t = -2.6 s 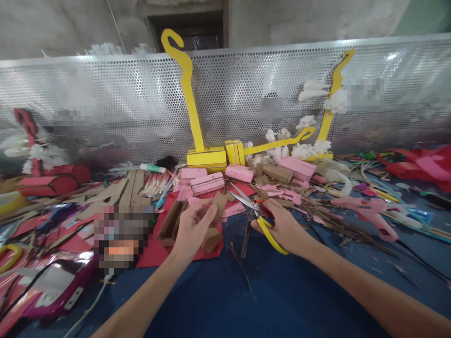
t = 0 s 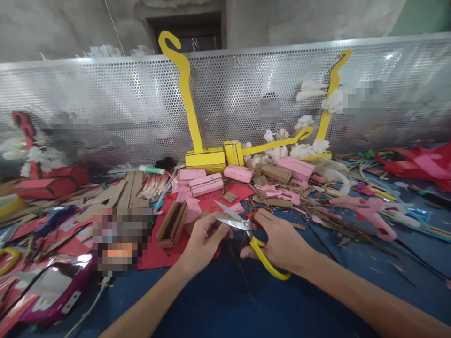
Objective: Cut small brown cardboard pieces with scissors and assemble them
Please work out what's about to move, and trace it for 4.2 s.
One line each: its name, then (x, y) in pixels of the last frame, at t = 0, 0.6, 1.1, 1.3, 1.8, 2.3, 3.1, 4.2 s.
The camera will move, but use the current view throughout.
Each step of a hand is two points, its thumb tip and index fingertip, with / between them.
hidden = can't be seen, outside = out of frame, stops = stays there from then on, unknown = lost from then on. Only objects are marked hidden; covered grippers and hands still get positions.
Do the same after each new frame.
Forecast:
scissors with yellow and red handles: (252, 231) (258, 217) (253, 224) (253, 224) (255, 225) (257, 219) (260, 213) (253, 227)
small flat brown cardboard piece: (221, 223) (221, 218) (217, 218) (216, 219) (218, 222) (219, 217) (216, 211) (218, 221)
left hand: (232, 221)/(234, 229) (229, 216)/(227, 214) (229, 221)/(227, 217) (228, 226)/(228, 220) (228, 230)/(231, 224) (229, 219)/(229, 218) (220, 210)/(217, 202) (230, 221)/(230, 220)
right hand: (239, 249)/(255, 232) (247, 224)/(262, 221) (245, 242)/(253, 220) (249, 238)/(255, 218) (250, 237)/(258, 219) (252, 226)/(264, 221) (253, 219)/(262, 215) (246, 240)/(252, 221)

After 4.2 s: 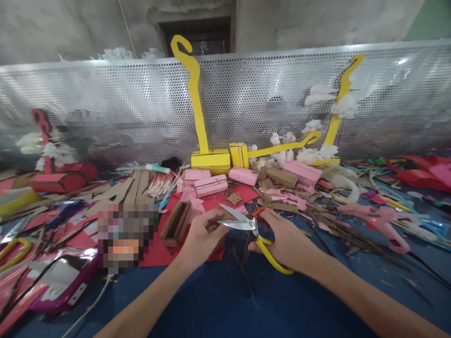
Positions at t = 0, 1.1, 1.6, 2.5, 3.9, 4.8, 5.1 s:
scissors with yellow and red handles: (257, 230) (256, 230) (258, 233) (254, 234) (260, 221) (259, 230) (260, 229)
left hand: (235, 223)/(234, 222) (236, 225)/(236, 225) (237, 228)/(239, 228) (239, 230)/(243, 230) (233, 222)/(232, 218) (230, 232)/(236, 225) (235, 230)/(236, 225)
right hand: (250, 243)/(256, 224) (251, 242)/(260, 224) (249, 248)/(259, 227) (244, 256)/(256, 226) (254, 235)/(260, 215) (253, 242)/(264, 228) (253, 242)/(269, 231)

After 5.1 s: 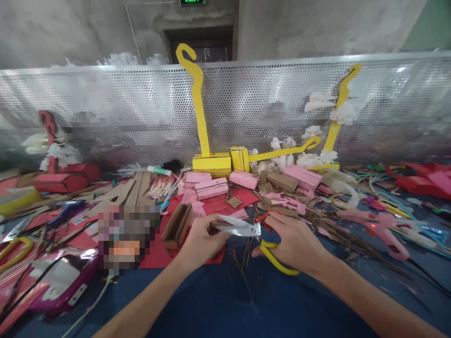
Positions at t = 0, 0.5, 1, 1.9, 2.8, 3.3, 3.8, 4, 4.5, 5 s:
scissors with yellow and red handles: (260, 233) (260, 225) (257, 231) (262, 223) (257, 227) stops
small flat brown cardboard piece: (221, 225) (221, 222) (221, 222) (220, 217) (238, 234) (238, 239) (249, 220) (252, 215) (256, 212) (257, 217)
open brown cardboard box: (176, 226) (176, 226) (176, 226) (176, 226) (176, 226) (176, 226) (176, 226) (186, 214) (228, 218) (231, 214)
left hand: (236, 233)/(237, 228) (234, 227)/(233, 225) (232, 232)/(234, 225) (227, 220)/(227, 216) (248, 234)/(248, 241) (241, 239)/(241, 249) (199, 219)/(184, 199) (189, 220)/(185, 201) (223, 228)/(220, 204) (232, 227)/(222, 203)
right hand: (253, 245)/(268, 235) (256, 240)/(265, 221) (255, 243)/(263, 224) (257, 233)/(263, 219) (249, 233)/(251, 244) (248, 238)/(250, 245) (256, 220)/(257, 225) (257, 216)/(260, 222) (260, 216)/(262, 218) (263, 216)/(266, 226)

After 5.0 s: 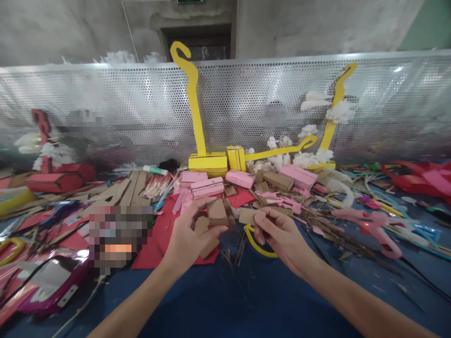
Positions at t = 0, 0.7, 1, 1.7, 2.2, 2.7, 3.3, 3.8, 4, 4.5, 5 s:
small flat brown cardboard piece: (249, 217) (249, 225) (250, 226) (246, 229) (247, 223) (247, 227) (244, 232) (244, 228) stops
open brown cardboard box: (219, 214) (230, 224) (232, 225) (227, 231) (222, 228) (223, 229) (229, 230) stops
left hand: (225, 227)/(216, 202) (228, 236)/(229, 213) (229, 237)/(231, 214) (237, 245)/(233, 219) (233, 239)/(230, 215) (235, 242)/(233, 216) (230, 242)/(234, 219) (229, 239)/(237, 230) (230, 239)/(238, 228) (228, 238)/(238, 227) (226, 238)/(237, 227)
right hand: (255, 215)/(259, 225) (252, 223)/(256, 234) (252, 225)/(259, 238) (248, 228)/(250, 237) (251, 225)/(256, 229) (247, 229)/(247, 231) (243, 236)/(253, 246) (245, 231)/(251, 238) (247, 230)/(252, 237) stops

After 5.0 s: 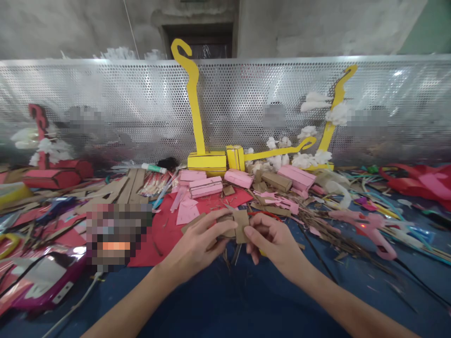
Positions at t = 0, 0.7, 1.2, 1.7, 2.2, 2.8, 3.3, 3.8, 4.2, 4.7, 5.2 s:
small flat brown cardboard piece: (242, 226) (241, 224) (226, 205) (216, 214) (222, 229) (221, 227) (221, 226) (221, 227) (225, 239) (226, 237) (228, 236)
open brown cardboard box: (225, 226) (224, 224) (207, 207) (198, 215) (204, 228) (203, 226) (202, 225) (203, 226) (207, 236) stops
slim metal craft knife: (237, 254) (237, 254) (235, 256) (254, 199) (270, 223) (278, 236) (262, 215) (271, 211) (276, 223) (254, 248) (258, 250)
left hand: (223, 237)/(234, 227) (222, 235)/(235, 227) (205, 219)/(218, 211) (199, 228)/(209, 220) (203, 242)/(214, 233) (203, 241)/(212, 232) (203, 240)/(211, 231) (203, 241)/(213, 232) (202, 247)/(217, 244) stops
right hand: (245, 227)/(249, 235) (250, 221)/(250, 227) (237, 253)/(239, 256) (263, 195)/(263, 195) (254, 229)/(259, 234) (262, 245)/(267, 243) (262, 210)/(270, 228) (263, 217)/(264, 220) (255, 228)/(250, 229) (229, 236)/(241, 252) (232, 236)/(242, 252)

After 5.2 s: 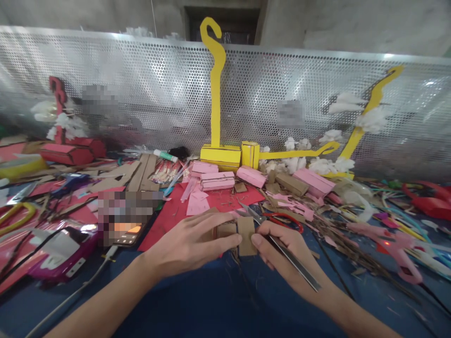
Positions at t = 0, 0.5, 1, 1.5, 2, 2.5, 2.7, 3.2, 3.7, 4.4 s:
slim metal craft knife: (290, 257) (289, 260) (337, 238) (330, 242) (316, 232) (309, 224) (311, 219) (316, 216) (291, 248) (286, 246)
right hand: (252, 236)/(259, 253) (252, 234)/(257, 252) (319, 222)/(272, 208) (277, 234)/(285, 243) (273, 230)/(278, 241) (272, 225)/(279, 236) (273, 221)/(281, 231) (279, 213)/(290, 225) (251, 231)/(252, 235) (255, 225)/(254, 233)

